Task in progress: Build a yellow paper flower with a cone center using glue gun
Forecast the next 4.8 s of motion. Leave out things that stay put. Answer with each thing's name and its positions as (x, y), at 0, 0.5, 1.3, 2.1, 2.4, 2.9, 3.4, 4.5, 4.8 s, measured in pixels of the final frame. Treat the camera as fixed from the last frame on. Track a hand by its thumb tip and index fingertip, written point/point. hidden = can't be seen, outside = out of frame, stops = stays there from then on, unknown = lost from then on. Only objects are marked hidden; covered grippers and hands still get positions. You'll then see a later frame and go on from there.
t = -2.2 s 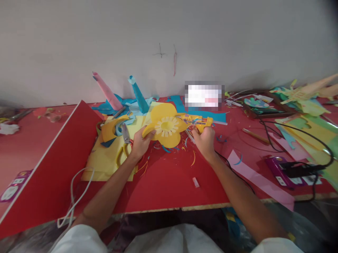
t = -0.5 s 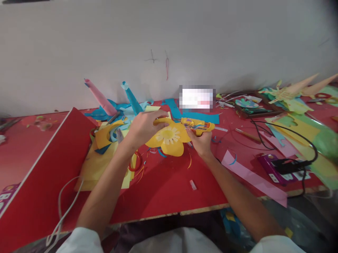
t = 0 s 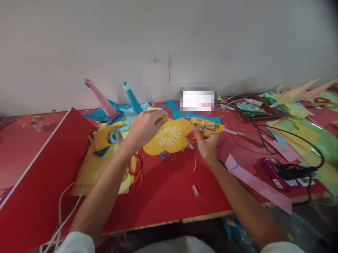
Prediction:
yellow paper flower with cone: (170, 136) (170, 138) (171, 140) (171, 139) (171, 138) (173, 137) (175, 141) (168, 126) (167, 127)
yellow glue gun: (208, 127) (208, 128) (197, 132) (198, 131) (204, 130) (208, 124) (209, 125) (213, 120) (206, 122)
right hand: (195, 129)/(201, 139) (195, 130)/(198, 137) (191, 136)/(194, 134) (192, 136)/(196, 136) (194, 134)/(199, 138) (194, 129)/(197, 131) (195, 130)/(198, 130) (201, 124)/(203, 128) (195, 127)/(198, 132)

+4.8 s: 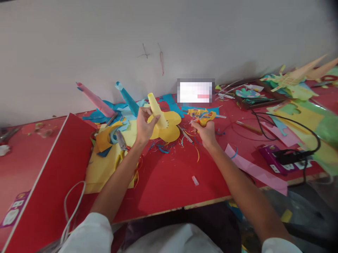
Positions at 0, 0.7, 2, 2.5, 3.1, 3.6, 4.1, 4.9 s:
yellow paper flower with cone: (163, 124) (163, 126) (161, 134) (158, 135) stops
yellow glue gun: (202, 116) (203, 116) (192, 118) (197, 119) (195, 126) (195, 126) (198, 127) (198, 127)
left hand: (159, 115)/(152, 110) (164, 120)/(161, 111) (164, 129)/(159, 118) (150, 133)/(151, 131) (151, 135)/(154, 134) (146, 134)/(150, 132) (140, 132)/(144, 129) (144, 135)/(147, 132)
right hand: (192, 122)/(195, 126) (192, 121)/(196, 124) (191, 124)/(194, 127) (197, 124)/(203, 123) (201, 128)/(202, 127) (199, 127)/(197, 127) (191, 130)/(188, 132) (181, 134)/(178, 134)

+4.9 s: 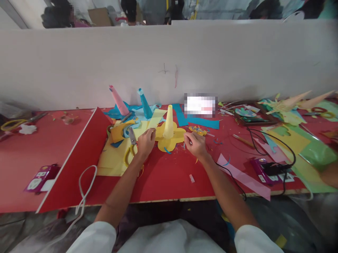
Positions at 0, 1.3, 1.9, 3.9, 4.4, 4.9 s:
left hand: (153, 133)/(156, 132) (150, 141)/(153, 140) (163, 105)/(164, 100) (164, 106)/(168, 102) (167, 129)/(170, 129) (160, 134)/(162, 133)
right hand: (185, 136)/(183, 136) (183, 126)/(181, 128) (179, 111)/(177, 112) (191, 94)/(187, 104) (189, 100)/(190, 110) (157, 140)/(167, 145)

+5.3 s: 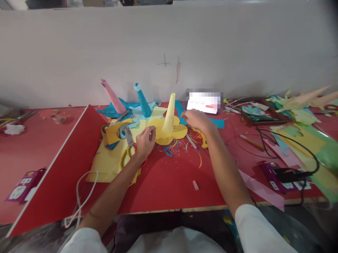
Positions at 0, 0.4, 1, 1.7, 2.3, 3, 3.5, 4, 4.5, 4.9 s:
yellow paper flower with cone: (168, 128) (168, 128) (168, 128) (168, 128) (168, 128) (170, 128) (150, 111) (150, 115) (160, 124) (161, 125)
short blue paper strip: (180, 109) (180, 109) (179, 111) (180, 111) (188, 107) (178, 112) stops
small yellow paper circle: hidden hidden hidden hidden hidden hidden (165, 131) (165, 131) (188, 124) (186, 132)
left hand: (154, 131)/(156, 130) (155, 131)/(157, 131) (156, 132)/(157, 132) (156, 133)/(159, 132) (159, 135)/(162, 134) (170, 118)/(167, 103) (157, 97)/(151, 78) (149, 105)/(138, 93) (161, 116)/(155, 107) (171, 136)/(172, 132)
right hand: (187, 120)/(181, 119) (186, 122)/(182, 119) (184, 121)/(182, 116) (185, 110)/(182, 108) (197, 106)/(193, 101) (188, 133)/(183, 134) (186, 134)/(183, 136) unknown

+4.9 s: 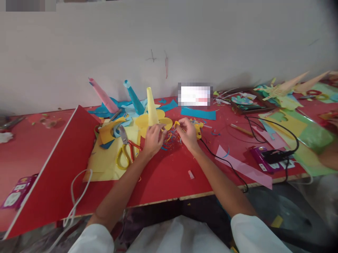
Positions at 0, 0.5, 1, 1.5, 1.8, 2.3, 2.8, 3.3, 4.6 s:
scissors with yellow and red handles: (127, 147) (127, 147) (127, 147) (127, 147) (127, 147) (127, 147) (127, 147) (127, 147) (131, 154)
small yellow paper circle: (177, 124) (167, 127) (166, 128) (165, 128) (162, 129) (166, 126) (166, 128) (162, 129) (127, 120)
left hand: (163, 130)/(165, 126) (163, 128)/(165, 128) (167, 129)/(166, 128) (166, 130)/(164, 128) (163, 130)/(159, 130) (164, 129)/(164, 127) (165, 130)/(164, 128) (165, 129)/(162, 128) (131, 118)/(127, 118)
right hand: (175, 124)/(178, 126) (168, 127)/(171, 129) (166, 128)/(169, 127) (168, 127)/(172, 127) (164, 129)/(165, 129) (168, 127)/(167, 128) (168, 128)/(168, 129) (182, 124)/(183, 128) (140, 150)/(140, 148)

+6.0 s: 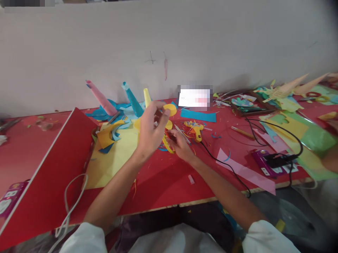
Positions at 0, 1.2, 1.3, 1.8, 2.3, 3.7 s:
scissors with yellow and red handles: (168, 139) (181, 130) stops
left hand: (169, 110)/(167, 113) (174, 107)/(169, 113) (174, 107)/(170, 112) (175, 108)/(169, 115) (174, 109)/(169, 115) (172, 107)/(168, 114)
right hand: (165, 138)/(165, 134) (182, 137)/(170, 142) (182, 137)/(168, 142) (179, 139)/(171, 141) (177, 139)/(174, 141) (176, 138)/(173, 145)

